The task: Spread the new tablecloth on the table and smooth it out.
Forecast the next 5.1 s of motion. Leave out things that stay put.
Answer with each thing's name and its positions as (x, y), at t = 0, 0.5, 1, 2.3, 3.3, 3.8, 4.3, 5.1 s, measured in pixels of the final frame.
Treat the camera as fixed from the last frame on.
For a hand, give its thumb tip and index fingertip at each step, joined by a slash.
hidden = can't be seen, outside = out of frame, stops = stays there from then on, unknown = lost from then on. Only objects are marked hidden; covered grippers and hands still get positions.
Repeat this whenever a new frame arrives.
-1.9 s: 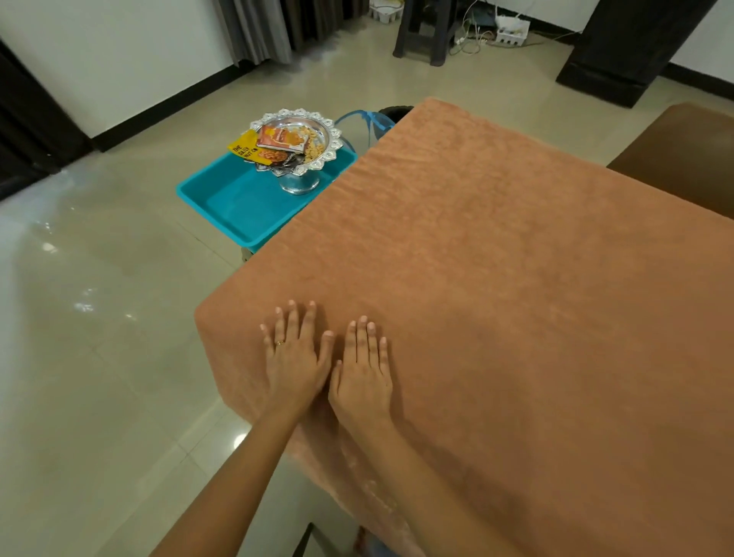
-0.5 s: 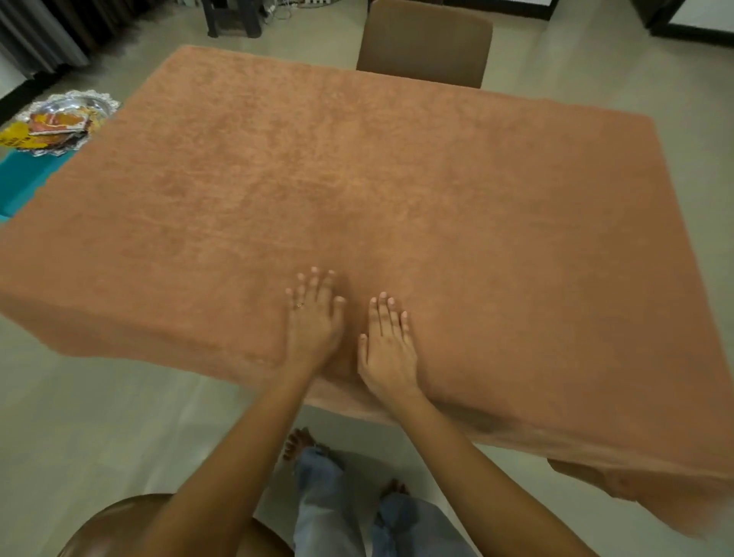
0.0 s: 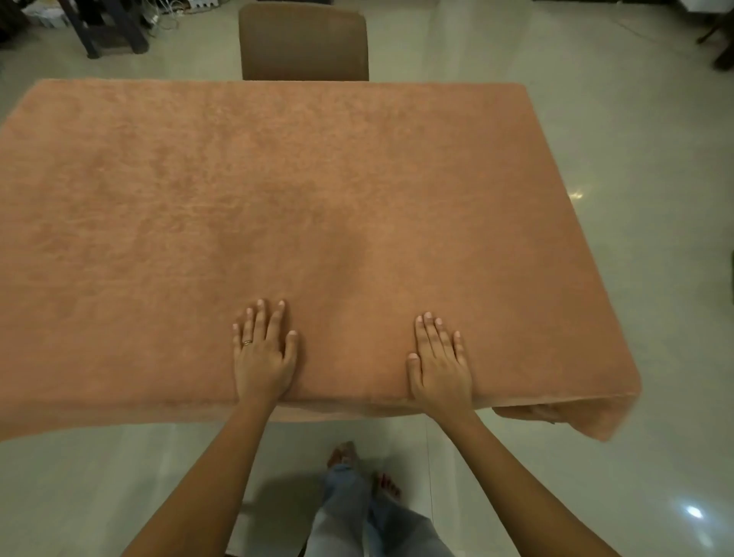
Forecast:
left hand: (291, 334)/(277, 307) (369, 342)/(371, 313) (396, 338)/(381, 323) (520, 319)/(500, 306) (557, 329)/(523, 317) (555, 334)/(523, 322) (555, 277)/(523, 275) (538, 243)/(508, 245)
right hand: (415, 353)/(424, 320) (412, 346)/(422, 316) (506, 350)/(516, 321) (529, 346)/(523, 315) (559, 327)/(530, 306) (560, 263)/(532, 246) (543, 256)/(513, 243) (530, 225)/(499, 212)

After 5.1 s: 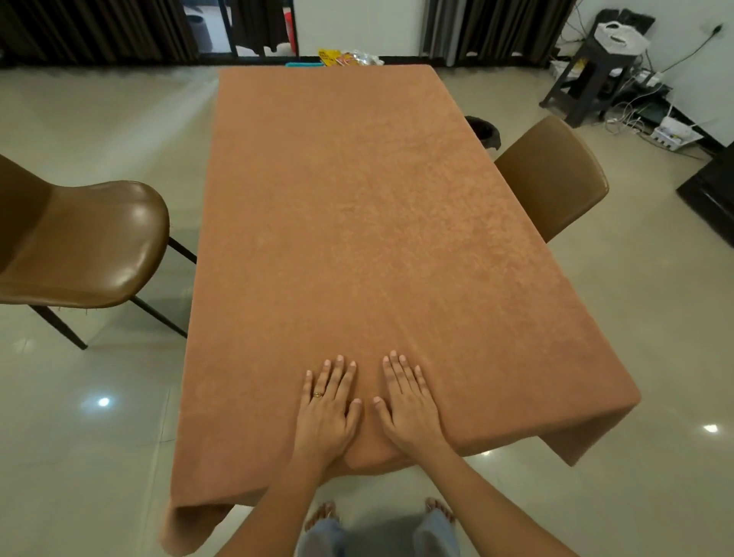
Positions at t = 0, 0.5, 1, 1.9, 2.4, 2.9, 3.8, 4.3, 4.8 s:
left hand: (355, 401)/(349, 368) (444, 385)/(435, 362) (456, 389)/(445, 363) (530, 378)/(513, 347) (553, 346)/(534, 329) (562, 339)/(539, 327) (561, 327)/(535, 318) (542, 291)/(514, 290) (540, 282)/(513, 288)
right hand: (382, 397)/(394, 361) (463, 393)/(464, 364) (523, 385)/(522, 352) (585, 366)/(578, 336) (566, 352)/(553, 325) (573, 323)/(554, 299) (546, 266)/(516, 251) (537, 280)/(509, 273) (520, 231)/(494, 222)

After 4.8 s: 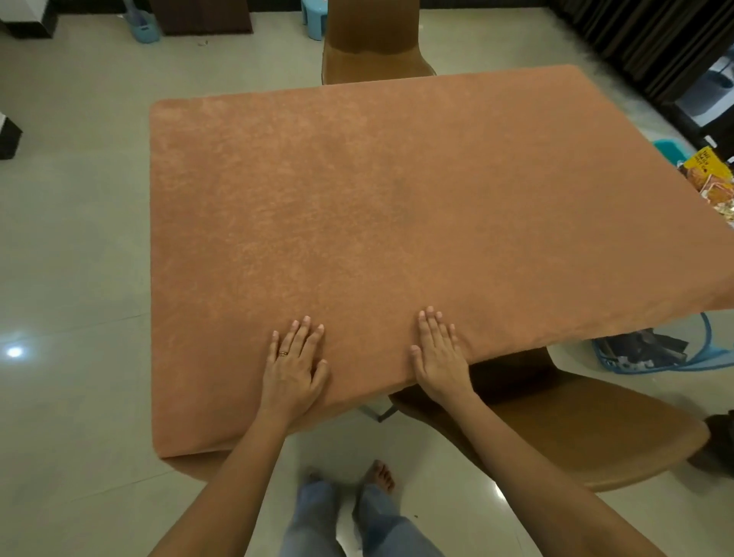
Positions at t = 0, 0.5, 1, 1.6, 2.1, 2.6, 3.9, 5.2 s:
left hand: (326, 358)/(318, 327) (369, 350)/(358, 320) (435, 329)/(424, 302) (467, 316)/(450, 297) (499, 314)/(481, 288) (512, 303)/(484, 290) (657, 247)/(625, 233) (667, 246)/(638, 228)
right hand: (409, 345)/(420, 314) (410, 341)/(414, 310) (445, 325)/(443, 298) (514, 307)/(509, 280) (544, 301)/(538, 274) (624, 274)/(618, 251) (663, 248)/(652, 226) (684, 246)/(670, 222)

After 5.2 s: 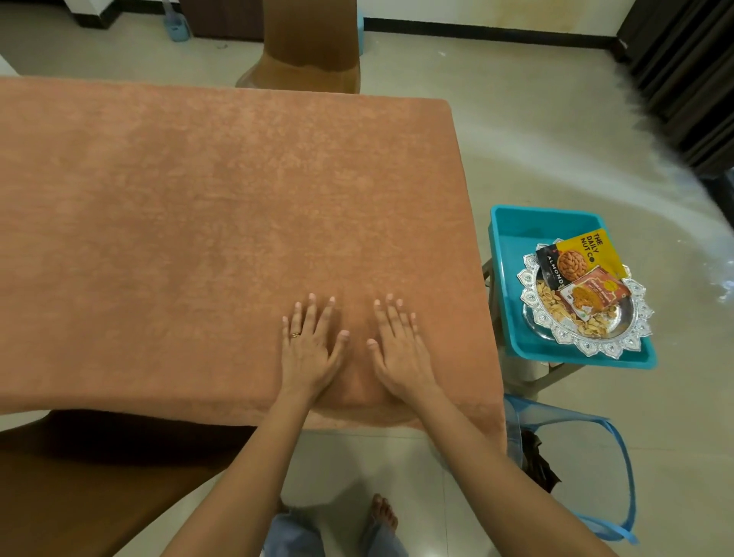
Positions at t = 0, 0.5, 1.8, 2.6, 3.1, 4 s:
left hand: (343, 334)/(329, 302) (252, 341)/(235, 314) (13, 326)/(1, 303) outside (170, 301)/(168, 273) (278, 269)/(260, 251)
right hand: (372, 342)/(382, 305) (419, 343)/(438, 312) (112, 346)/(123, 311) (162, 332)/(198, 298) (240, 308)/(269, 280) (454, 273)/(473, 255)

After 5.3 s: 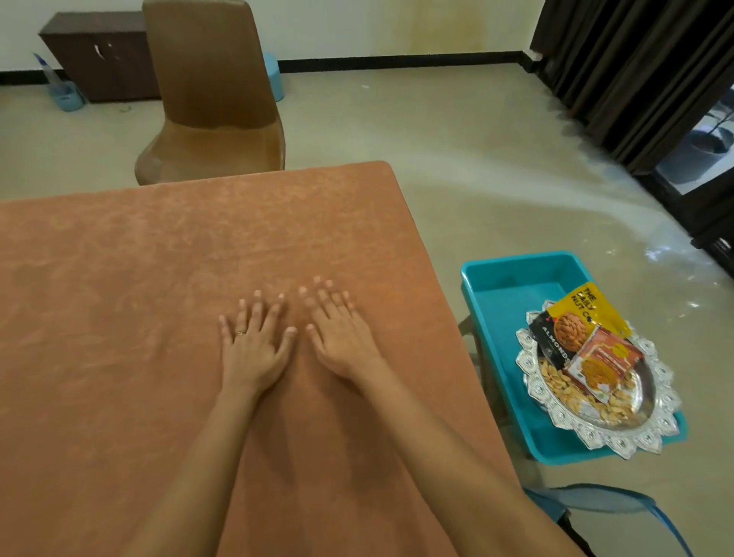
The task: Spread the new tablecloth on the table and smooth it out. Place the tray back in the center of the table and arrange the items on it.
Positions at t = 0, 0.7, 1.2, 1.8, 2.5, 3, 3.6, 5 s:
ornate silver pedestal tray: (596, 380) (596, 380) (596, 380) (596, 380) (596, 380) (596, 380) (592, 377) (192, 296)
left hand: (293, 331)/(278, 298) (208, 292)/(177, 268) (272, 273)/(248, 248) (330, 285)/(306, 261) (454, 305)/(440, 281) (514, 312)/(492, 286) (536, 385)/(532, 372) (81, 395)/(60, 367)
right hand: (311, 327)/(309, 293) (317, 246)/(317, 223) (355, 241)/(363, 218) (434, 308)/(453, 285) (489, 469)/(508, 421) (642, 501)/(605, 484) (636, 414)/(669, 422) (286, 291)/(333, 260)

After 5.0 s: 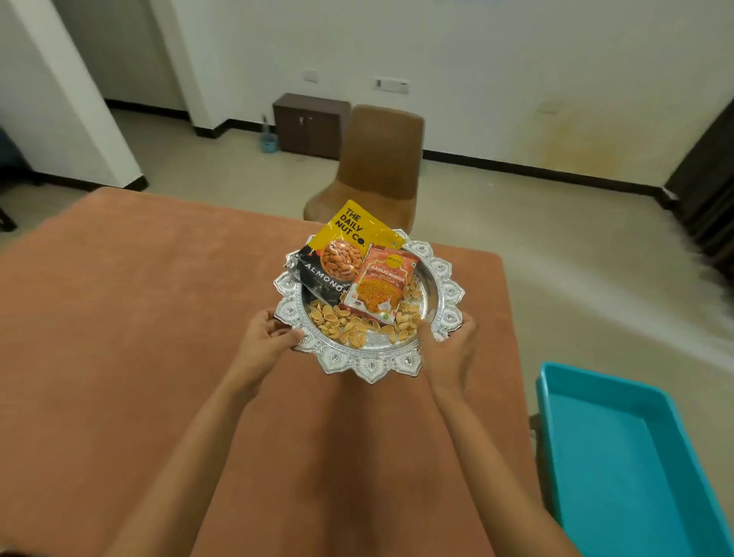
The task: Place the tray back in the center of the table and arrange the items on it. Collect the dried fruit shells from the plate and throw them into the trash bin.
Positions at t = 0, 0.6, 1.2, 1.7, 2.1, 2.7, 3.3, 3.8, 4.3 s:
ornate silver pedestal tray: (368, 303) (178, 281) (167, 280) stops
yellow and black almond packet: (343, 253) (343, 253) (343, 253) (135, 240) (75, 193) (122, 188) (327, 337) (315, 332) (315, 332)
small red-orange snack packet: (381, 283) (381, 283) (381, 283) (182, 260) (167, 216) (270, 220) (399, 358) stops
left hand: (302, 334)/(293, 316) (107, 316)/(99, 300) (85, 277)/(63, 264) (117, 260)/(106, 250) (66, 223)/(58, 215) (129, 223)/(108, 212) (309, 352)/(299, 341) (236, 276)/(230, 255) (101, 293)/(95, 274)
right hand: (421, 320)/(454, 312) (224, 286)/(266, 283) (184, 259)/(229, 238) (182, 258)/(204, 235) (171, 226)/(177, 207) (274, 226)/(288, 219) (397, 354)/(414, 349) (289, 252)/(288, 243) (196, 277)/(223, 257)

